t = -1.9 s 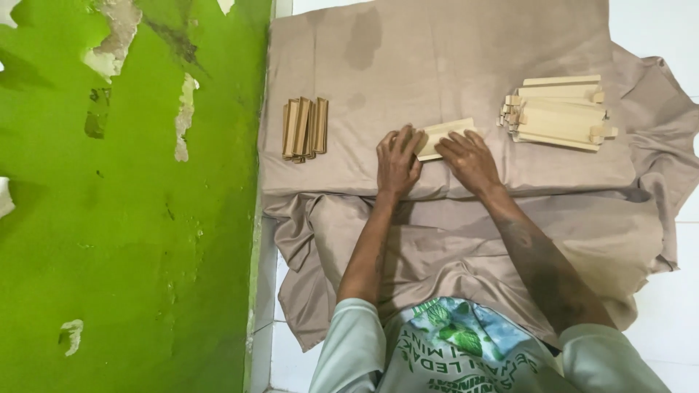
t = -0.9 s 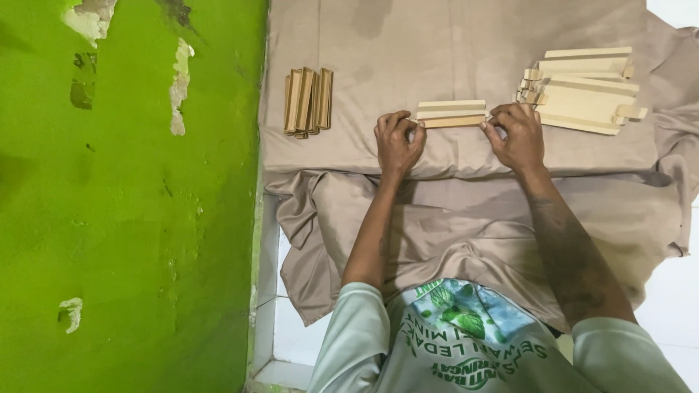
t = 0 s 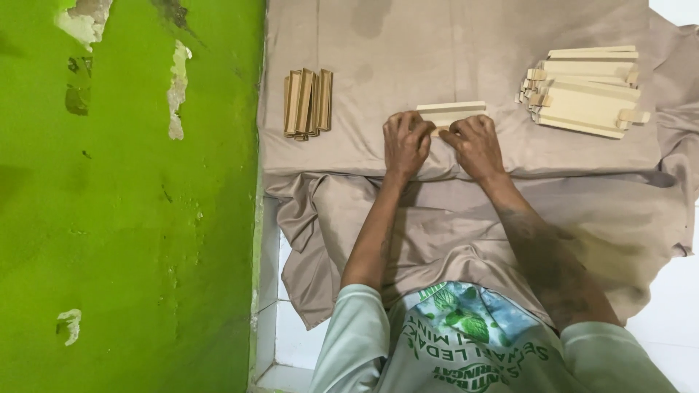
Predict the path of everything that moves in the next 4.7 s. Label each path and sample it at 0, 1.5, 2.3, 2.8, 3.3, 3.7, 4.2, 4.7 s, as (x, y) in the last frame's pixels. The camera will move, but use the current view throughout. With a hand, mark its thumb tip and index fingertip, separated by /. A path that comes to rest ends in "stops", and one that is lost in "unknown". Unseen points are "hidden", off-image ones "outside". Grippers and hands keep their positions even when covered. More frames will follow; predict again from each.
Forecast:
left hand: (430, 133)/(431, 130) (453, 149)/(446, 136) (447, 136)/(421, 104) (436, 137)/(442, 123) (442, 141)/(438, 127) (431, 130)/(429, 131) (435, 142)/(431, 133) (429, 128)/(430, 127)
right hand: (450, 135)/(441, 137) (463, 138)/(453, 133) (451, 169)/(453, 141) (468, 132)/(457, 114) (468, 133)/(461, 128) (479, 129)/(471, 126) (473, 131)/(466, 128) (470, 130)/(470, 126)

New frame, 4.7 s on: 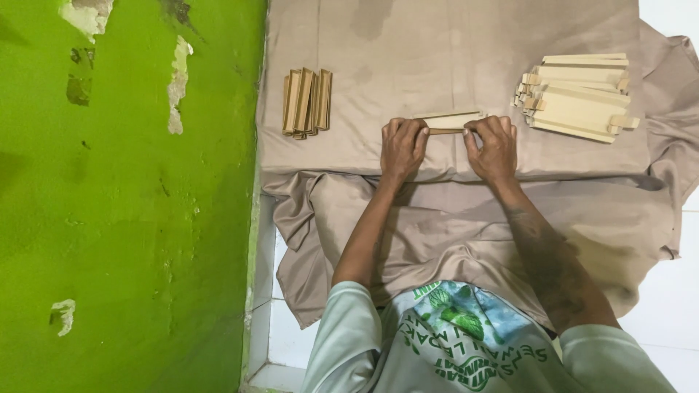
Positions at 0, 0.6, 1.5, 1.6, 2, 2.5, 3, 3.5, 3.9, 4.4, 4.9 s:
left hand: (427, 130)/(427, 130) (424, 137)/(421, 129) (425, 133)/(417, 128) (424, 129)/(417, 125) (421, 129)/(413, 120) (422, 129)/(413, 118) (423, 132)/(413, 118) (424, 131)/(418, 128) (426, 140)/(421, 134) (427, 136)/(425, 131) (429, 144)/(430, 139)
right hand: (466, 133)/(467, 129) (468, 132)/(468, 128) (474, 123)/(478, 115) (473, 124)/(476, 115) (470, 126)/(477, 114) (470, 125)/(477, 113) (473, 130)/(480, 111) (471, 125)/(474, 126) (465, 136)/(471, 132) (466, 132)/(465, 127) (465, 139)/(459, 135)

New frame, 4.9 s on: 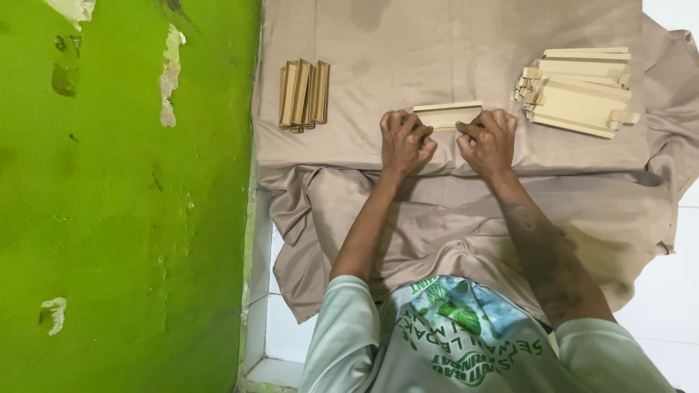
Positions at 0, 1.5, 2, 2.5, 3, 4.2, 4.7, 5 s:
tan cardboard box blank: (448, 117) (447, 116) (448, 117) (447, 123) (446, 131) stops
left hand: (429, 138)/(430, 133) (427, 127)/(414, 118) (420, 127)/(415, 122) (423, 137)/(414, 118) (425, 137)/(426, 125) (416, 133)/(419, 132) (428, 140)/(421, 136) (431, 143)/(442, 126)
right hand: (465, 133)/(459, 130) (477, 116)/(486, 98) (459, 131)/(476, 110) (459, 133)/(484, 99) (471, 127)/(466, 118) (482, 123)/(472, 125) (467, 137)/(468, 124) (454, 140)/(449, 128)

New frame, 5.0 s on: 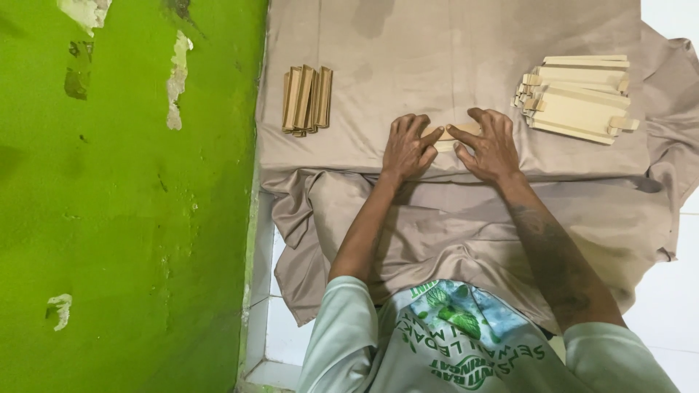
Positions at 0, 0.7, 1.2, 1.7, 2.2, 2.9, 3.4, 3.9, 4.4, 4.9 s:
left hand: (432, 147)/(443, 131) (425, 135)/(425, 121) (424, 132)/(427, 123) (426, 138)/(426, 133) (429, 132)/(428, 123) (431, 148)/(429, 143) (421, 139)/(421, 132) (419, 141)/(420, 138) (417, 139)/(425, 136) (414, 136)/(421, 130)
right hand: (455, 145)/(450, 133) (469, 129)/(477, 121) (467, 133)/(469, 125) (473, 135)/(469, 131) (465, 137)/(463, 124) (466, 146)/(464, 144) (479, 133)/(475, 128) (471, 136)/(469, 130) (478, 133)/(472, 133) (478, 130)/(473, 127)

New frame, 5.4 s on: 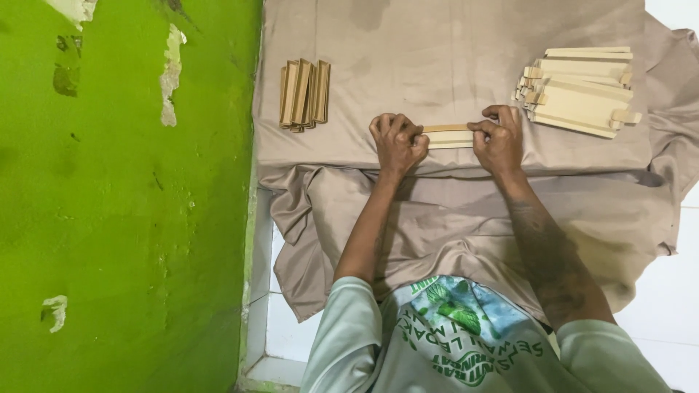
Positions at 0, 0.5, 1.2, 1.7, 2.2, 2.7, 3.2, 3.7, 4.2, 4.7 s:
tan cardboard box blank: (449, 135) (447, 135) (446, 128) (446, 123) (447, 123) (446, 122) (446, 123) (446, 121) (443, 125) (440, 125)
left hand: (420, 136)/(421, 133) (420, 140)/(419, 109) (421, 144)/(423, 125) (422, 127)/(423, 120) (426, 127)/(423, 129) (425, 127)/(417, 120) (430, 136)/(425, 119) stops
right hand: (481, 129)/(471, 129) (475, 140)/(479, 112) (471, 144)/(467, 121) (471, 125)/(472, 121) (468, 128)/(473, 125) (473, 123)/(473, 106) (467, 136)/(472, 116) (479, 123)/(474, 112) (476, 120)/(488, 101) (480, 121)/(488, 97)

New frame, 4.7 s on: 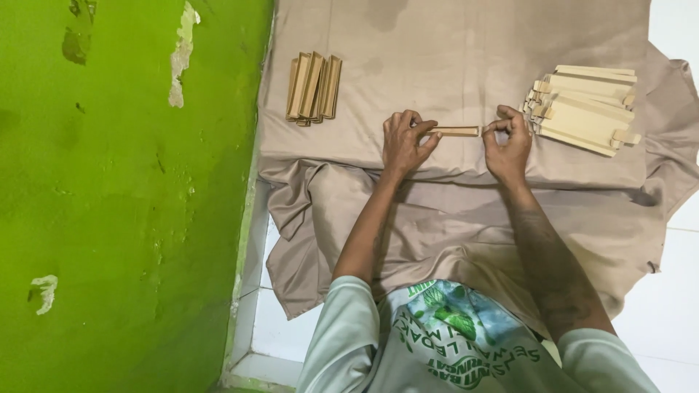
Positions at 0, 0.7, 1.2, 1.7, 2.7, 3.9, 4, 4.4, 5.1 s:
tan cardboard box blank: (449, 131) (448, 129) (446, 131) (438, 121) (441, 129) stops
left hand: (439, 136)/(435, 127) (439, 135)/(435, 126) (437, 135)/(435, 127) (432, 127)/(420, 122) (423, 137)/(435, 125) (437, 135)/(435, 128) (438, 135)/(435, 128) (438, 135)/(436, 128) (423, 134)/(421, 124)
right hand: (488, 130)/(499, 107) (485, 124)/(492, 103) (465, 132)/(483, 112) (446, 157)/(442, 153) (474, 122)/(471, 119) (472, 129)/(477, 109) (461, 132)/(477, 110) (458, 132)/(469, 117) (462, 135)/(457, 120)

